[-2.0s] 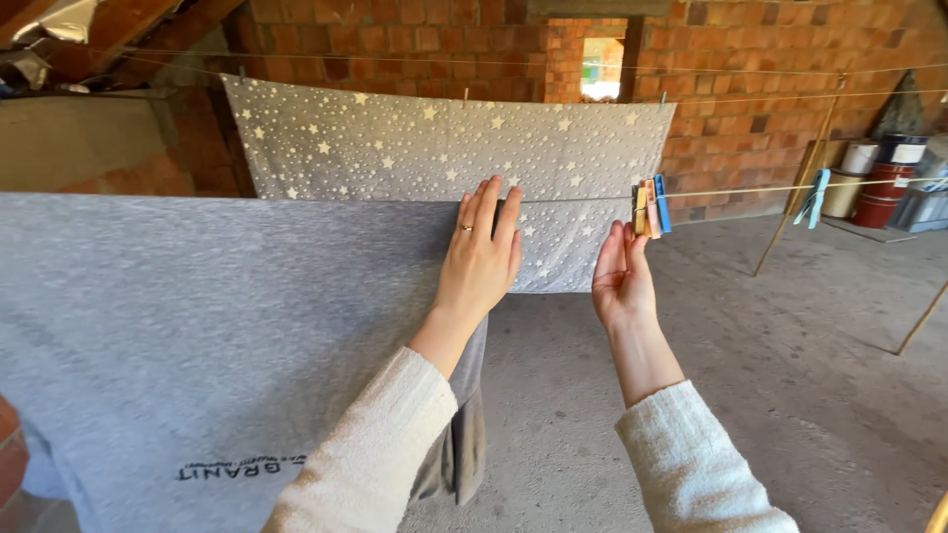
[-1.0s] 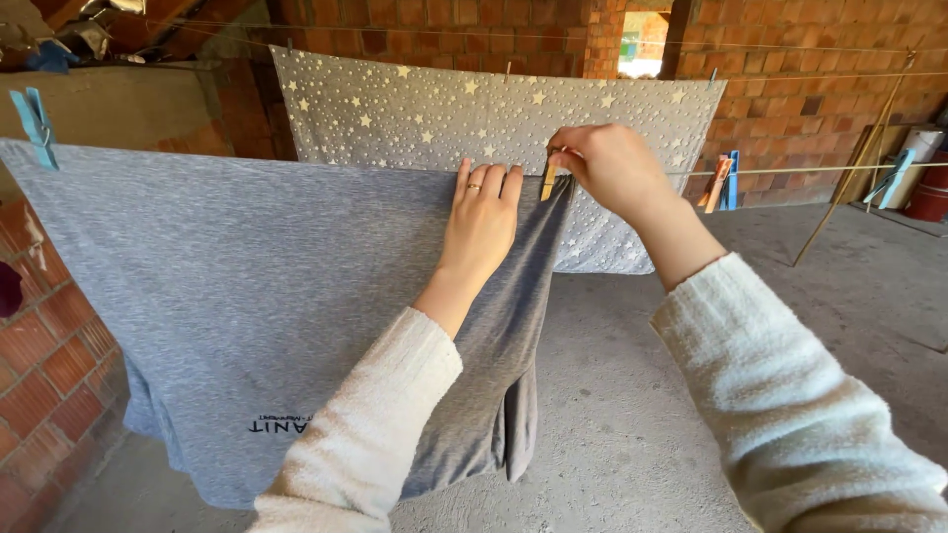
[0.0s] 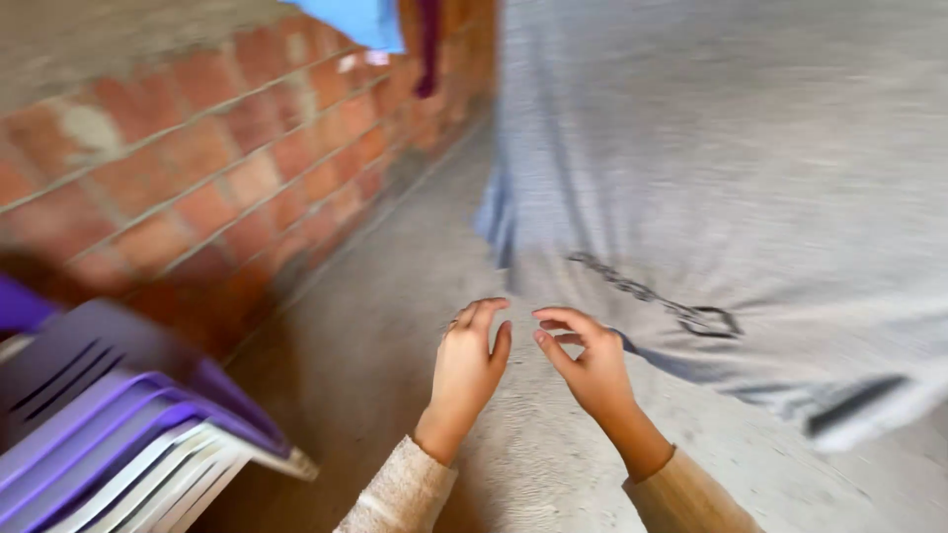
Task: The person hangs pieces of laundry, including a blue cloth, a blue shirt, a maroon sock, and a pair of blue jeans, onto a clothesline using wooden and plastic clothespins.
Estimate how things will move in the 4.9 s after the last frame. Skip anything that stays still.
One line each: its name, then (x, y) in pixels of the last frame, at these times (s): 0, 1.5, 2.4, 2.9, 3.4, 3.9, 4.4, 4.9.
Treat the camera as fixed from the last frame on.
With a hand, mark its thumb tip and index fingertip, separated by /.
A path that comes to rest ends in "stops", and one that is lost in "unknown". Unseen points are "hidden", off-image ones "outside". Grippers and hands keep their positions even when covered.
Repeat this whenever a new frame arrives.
black sock: hidden outside outside outside outside (600, 355) (865, 523) (859, 418)
black sock: hidden outside outside outside outside (692, 442) (789, 339) outside
left hand: (507, 326)/(510, 306) outside outside outside outside (560, 277)/(542, 268) (838, 454)/(852, 424) (906, 355)/(871, 315)
right hand: (536, 336)/(534, 316) outside outside outside outside (648, 367)/(624, 360) (762, 340)/(745, 346) (891, 378)/(904, 375)

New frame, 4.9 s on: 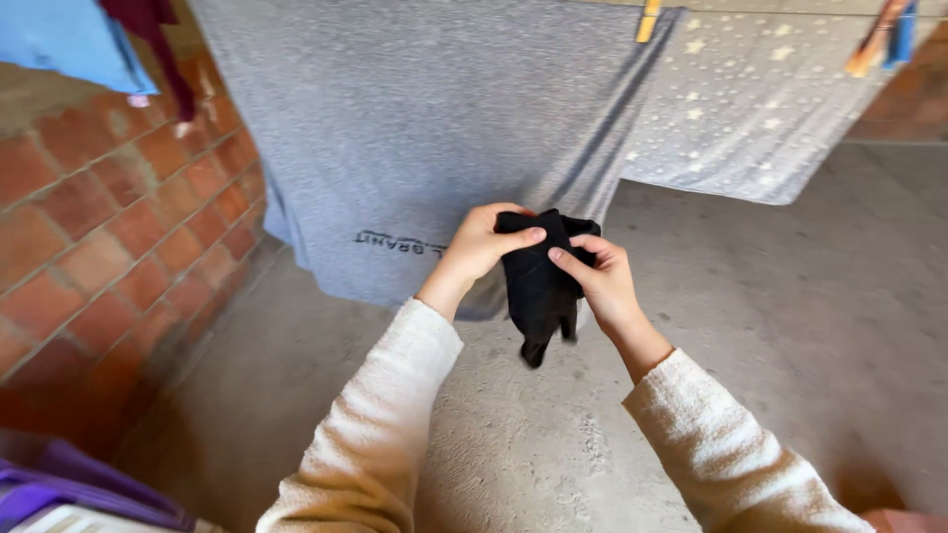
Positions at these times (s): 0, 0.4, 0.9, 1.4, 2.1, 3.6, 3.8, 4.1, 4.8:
black sock: (533, 284) (622, 280) (736, 183) (782, 140) (869, 126) (817, 72) stops
black sock: (578, 266) (696, 269) (807, 242) (801, 143) outside (940, 233) (928, 210) outside (847, 103)
salmon pink clothespin: (877, 37) (877, 37) (877, 37) (894, 25) outside stops
blue plastic clothespin: (902, 36) (902, 36) (902, 36) (911, 29) outside stops
left hand: (550, 233)/(538, 215) (657, 187)/(655, 171) (772, 95)/(770, 80) (814, 52)/(807, 36) (881, 28)/(876, 10) (891, 126)/(861, 112) (907, 106)/(897, 73) (902, 38)/(882, 7) outside
right hand: (549, 251)/(558, 247) (680, 214)/(681, 199) (843, 66)/(806, 63) (891, 9)/outside (901, 78)/(869, 79) (904, 130)/(939, 91) (897, 132)/(900, 118) (874, 118)/(883, 113) (843, 3)/outside

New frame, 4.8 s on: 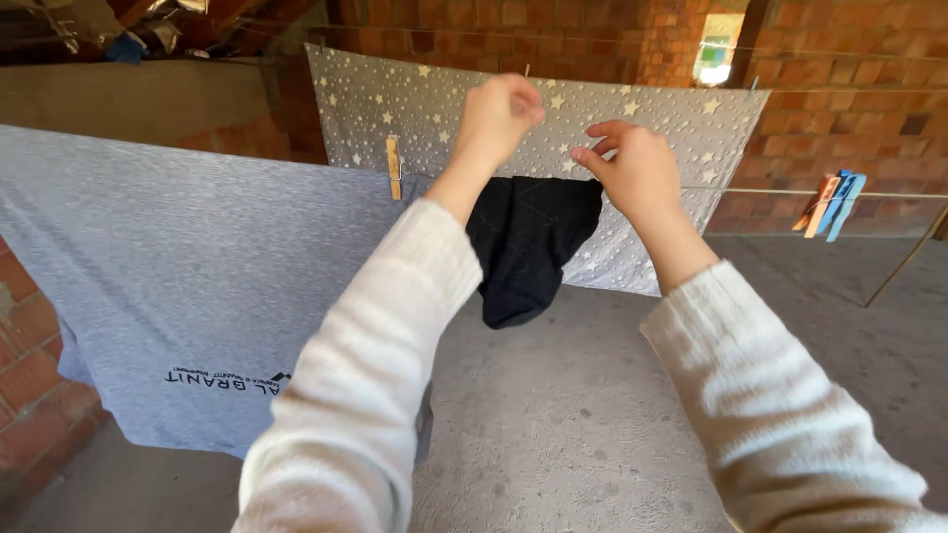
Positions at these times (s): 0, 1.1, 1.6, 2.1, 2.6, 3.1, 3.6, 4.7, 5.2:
salmon pink clothespin: (821, 206) (808, 206) (615, 157) (523, 169) (529, 167) (535, 172) stops
left hand: (546, 115)/(539, 98) (677, 226)/(694, 210) (523, 178)/(518, 157) (499, 185)/(500, 182) (503, 209)/(507, 172) (443, 258)/(453, 217) (39, 399)/(32, 353) unknown
right hand: (575, 152)/(588, 148) (809, 232)/(792, 222) (641, 162)/(638, 149) (525, 151)/(531, 150) (519, 192)/(531, 144) (462, 245)/(468, 209) (27, 386)/(21, 350) unknown

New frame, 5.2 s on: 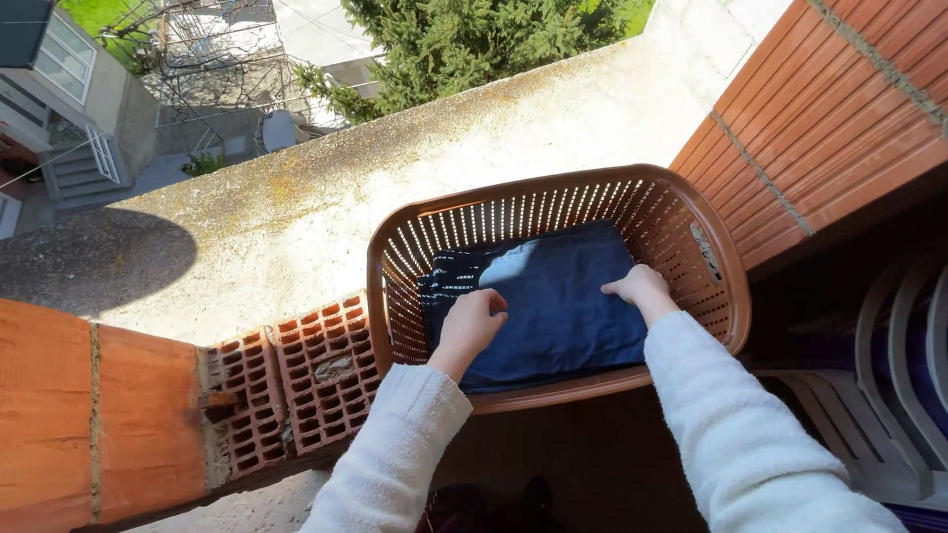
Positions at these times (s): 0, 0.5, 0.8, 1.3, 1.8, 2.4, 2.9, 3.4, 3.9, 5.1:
blue jeans: (545, 311) (545, 311) (545, 311) (555, 311) (537, 300) (788, 387) hidden hidden outside hidden
left hand: (505, 317)/(504, 310) (514, 305)/(515, 303) (515, 304)/(519, 306) (505, 299)/(517, 303) (509, 279)/(509, 280) (702, 287)/(647, 274) outside outside outside unknown
right hand: (600, 289)/(634, 278) (618, 279)/(630, 266) (611, 283)/(630, 261) (587, 280)/(619, 273) (559, 242)/(578, 249) (922, 327)/(944, 348) unknown

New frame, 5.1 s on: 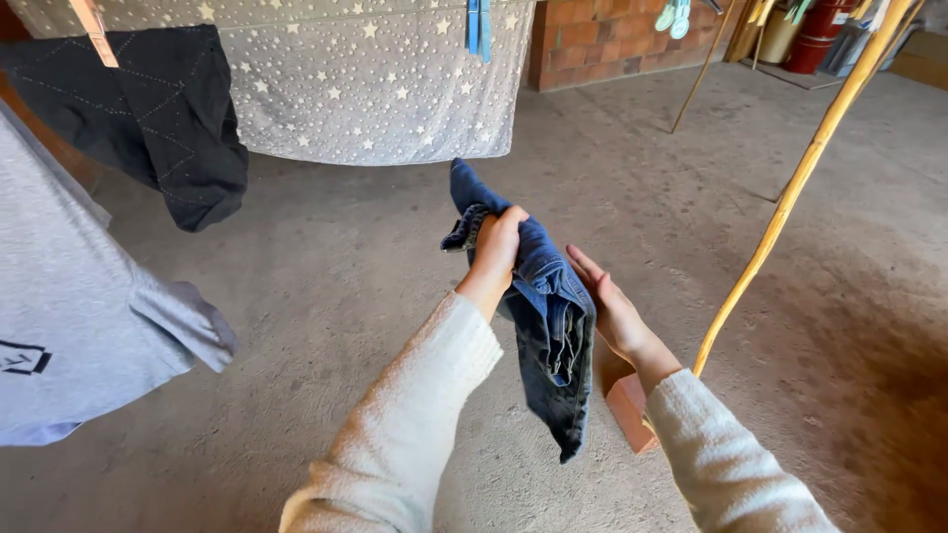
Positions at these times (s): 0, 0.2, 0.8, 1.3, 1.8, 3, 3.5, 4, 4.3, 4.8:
blue jeans: (541, 303) (532, 307) (518, 338) (527, 291) (533, 310) (479, 327) (500, 312) (586, 351) (585, 358) (521, 348)
left hand: (533, 210)/(527, 215) (526, 206)/(516, 216) (483, 263)/(470, 249) (462, 295)/(500, 324) (453, 212)/(475, 221) (491, 236)/(500, 214) (451, 201)/(453, 148) (530, 317)/(506, 224) (574, 292)/(568, 259) (521, 247)/(537, 228)
right hand: (594, 277)/(569, 247) (529, 291)/(547, 239) (534, 237)/(533, 259) (582, 200)/(566, 221) (579, 257)/(584, 259) (546, 342)/(561, 308) (544, 346)/(559, 342) (584, 261)/(582, 257) (576, 280)/(578, 265) (576, 386)/(584, 395)

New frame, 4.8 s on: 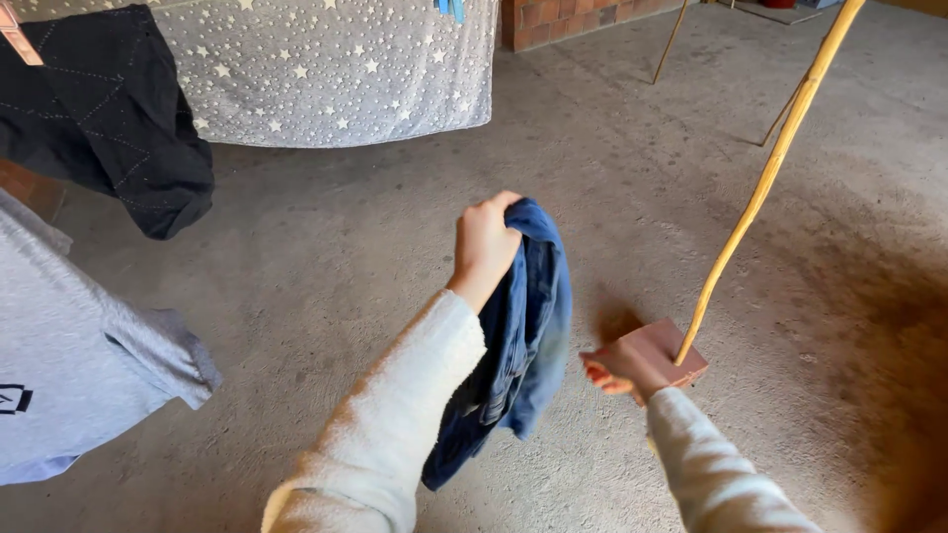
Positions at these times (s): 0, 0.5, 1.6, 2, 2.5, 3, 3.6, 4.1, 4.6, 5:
blue jeans: (515, 326) (489, 249) (517, 265) (564, 308) (450, 302) (472, 309) (484, 263) (496, 245) (443, 245) (422, 134)
left hand: (506, 221)/(521, 200) (438, 145)/(442, 121) (487, 165)/(478, 159) (445, 103)/(437, 125) (446, 143)/(435, 117) (414, 140)/(380, 112) (386, 21)/outside (410, 59)/(415, 28) (277, 80)/(236, 16) outside
right hand: (575, 355)/(584, 363) (548, 312)/(506, 335) (500, 264)/(508, 238) (622, 142)/(612, 158) (545, 210)/(571, 197) (508, 160)/(510, 144) (526, 110)/(532, 88) (503, 41)/(500, 37) (467, 36)/(476, 35) outside

